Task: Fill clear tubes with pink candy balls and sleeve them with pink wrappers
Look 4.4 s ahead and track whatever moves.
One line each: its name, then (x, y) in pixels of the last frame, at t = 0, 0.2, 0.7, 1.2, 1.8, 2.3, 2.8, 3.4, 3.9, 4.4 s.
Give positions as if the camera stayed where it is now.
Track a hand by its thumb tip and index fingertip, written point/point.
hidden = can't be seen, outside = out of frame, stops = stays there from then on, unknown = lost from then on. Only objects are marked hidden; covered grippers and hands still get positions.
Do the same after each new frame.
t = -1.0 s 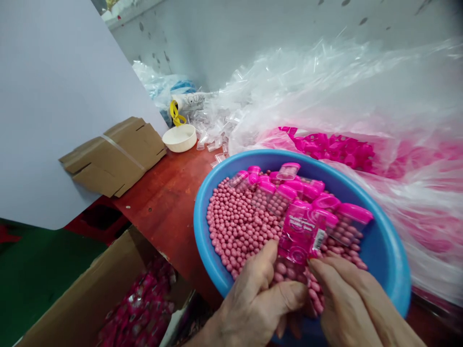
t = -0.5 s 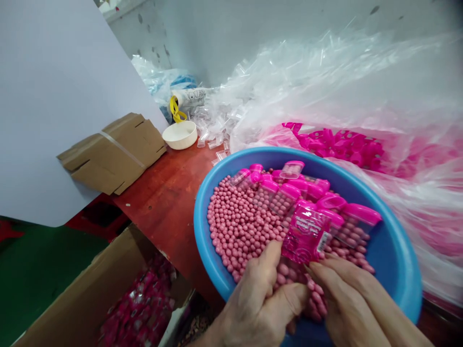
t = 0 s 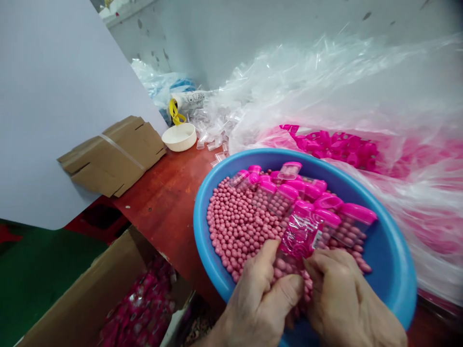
clear tube of pink candy balls: (287, 268) (286, 269) (276, 261) (274, 271) (263, 265) (266, 264) (268, 260) (284, 264) (273, 264) (278, 259)
pink printed wrapper sleeve: (301, 234) (303, 236) (291, 230) (285, 228) (271, 221) (282, 231) (306, 233) (285, 221) (266, 224) (270, 223)
left hand: (302, 278)/(292, 246) (297, 284)/(275, 240) (286, 256)/(276, 237) (268, 235)/(266, 241) (268, 254)/(269, 255) (279, 258)/(257, 236) (300, 260)/(278, 232) (271, 242)/(283, 243) (259, 233)/(264, 231) (270, 231)/(287, 225)
right hand: (310, 273)/(300, 264) (310, 275)/(296, 268) (292, 266)/(285, 262) (307, 259)/(304, 250) unknown

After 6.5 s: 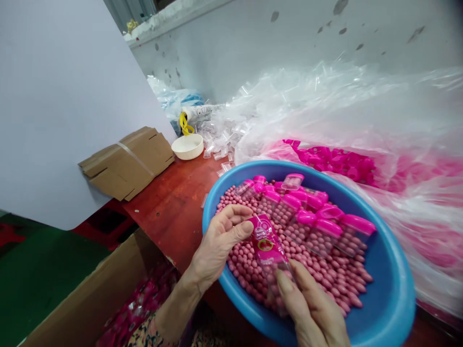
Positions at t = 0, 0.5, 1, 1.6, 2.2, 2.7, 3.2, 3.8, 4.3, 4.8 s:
clear tube of pink candy balls: (279, 282) (283, 282) (288, 281) (295, 273) (293, 282) hidden hidden (295, 277) (293, 282) (290, 278)
pink printed wrapper sleeve: (266, 241) (279, 237) (280, 234) (284, 231) (286, 235) (291, 236) (292, 231) (288, 237) (290, 235) (282, 233)
left hand: (257, 223)/(253, 217) (285, 258)/(285, 241) (268, 249)/(279, 255) (283, 257)/(281, 266) (278, 260)/(287, 277) (296, 260)/(296, 262) (294, 262)/(287, 266) (280, 255)/(291, 269) (295, 256)/(293, 260) (274, 251)/(279, 263)

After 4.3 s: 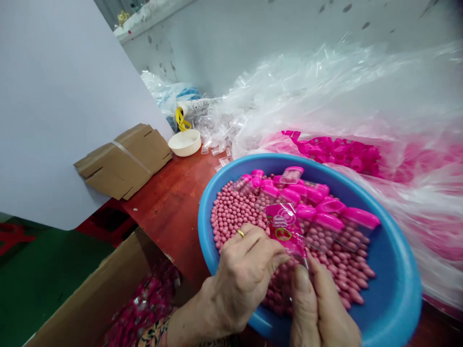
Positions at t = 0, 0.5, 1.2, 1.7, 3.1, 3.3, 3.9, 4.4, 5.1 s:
clear tube of pink candy balls: (289, 280) (287, 274) (286, 276) (292, 284) hidden (301, 279) (298, 277) (295, 278) (292, 282)
pink printed wrapper sleeve: (286, 231) (278, 228) (276, 232) (283, 231) (302, 233) (305, 234) (346, 254) (333, 253) (331, 257)
left hand: (290, 253)/(288, 257) (270, 247)/(274, 260) (270, 252)/(271, 274) (291, 259)/(292, 247) (307, 268)/(316, 264) (304, 262)/(308, 259) (331, 293)/(319, 295) (314, 289)/(315, 274) (312, 291)/(313, 265)
right hand: (302, 269)/(295, 253) (292, 272)/(288, 253) (291, 268)/(287, 250) (303, 269)/(295, 255) unknown

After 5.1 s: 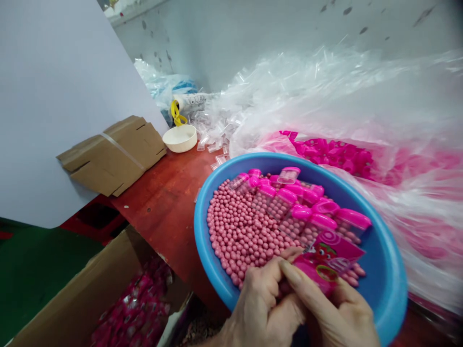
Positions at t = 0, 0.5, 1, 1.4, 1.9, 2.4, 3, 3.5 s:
clear tube of pink candy balls: (289, 282) (295, 279) (287, 279) (288, 272) (287, 287) (285, 282) (285, 275) (282, 266)
pink printed wrapper sleeve: (329, 258) (334, 255) (328, 253) (323, 245) (310, 248) (302, 236) (304, 237) (291, 230)
left hand: (310, 292)/(310, 265) (327, 293)/(322, 297) (316, 280)/(312, 287) (296, 266)/(301, 243) (289, 254)/(288, 272) (280, 251)/(285, 267) (283, 251)/(289, 265) (281, 258)/(279, 241)
right hand: (285, 266)/(282, 264) (299, 262)/(292, 255) (288, 265)/(286, 256) (311, 271)/(312, 266) (287, 283)/(297, 272) (288, 279)/(292, 269) (293, 273)/(296, 266) (314, 290)/(296, 257)

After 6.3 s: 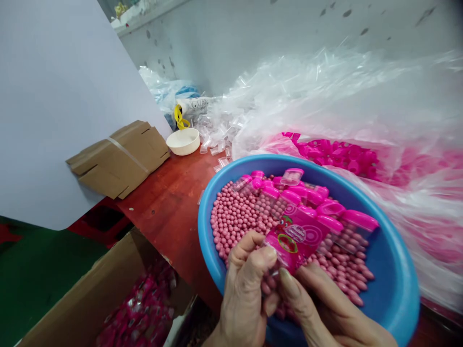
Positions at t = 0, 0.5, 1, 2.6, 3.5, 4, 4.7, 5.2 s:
clear tube of pink candy balls: (273, 276) (275, 278) (276, 277) hidden (270, 283) (271, 286) (281, 279) (279, 282)
pink printed wrapper sleeve: (296, 238) (307, 244) (297, 237) (294, 240) (274, 241) (269, 242) (283, 234) (280, 238)
left hand: (274, 244)/(271, 253) (272, 247)/(266, 245) (265, 243)/(261, 241) (267, 258)/(264, 262) (258, 265)/(258, 274) (255, 264)/(257, 276) (273, 259)/(270, 256) (284, 262)/(279, 253)

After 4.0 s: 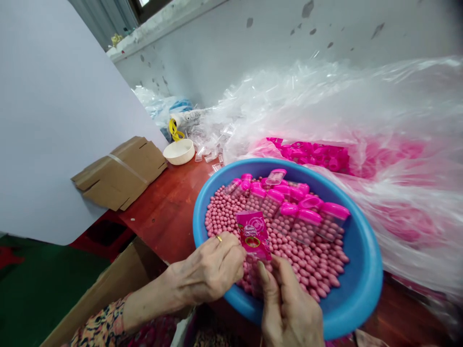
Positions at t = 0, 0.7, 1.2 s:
clear tube of pink candy balls: (257, 275) (263, 266) (264, 271)
pink printed wrapper sleeve: (254, 236) (264, 227) (262, 232)
left hand: (240, 255)/(243, 267) (254, 248)/(253, 247) (264, 250)/(261, 244)
right hand: (264, 269)/(257, 265) (270, 259)/(263, 264) (268, 264)/(263, 252)

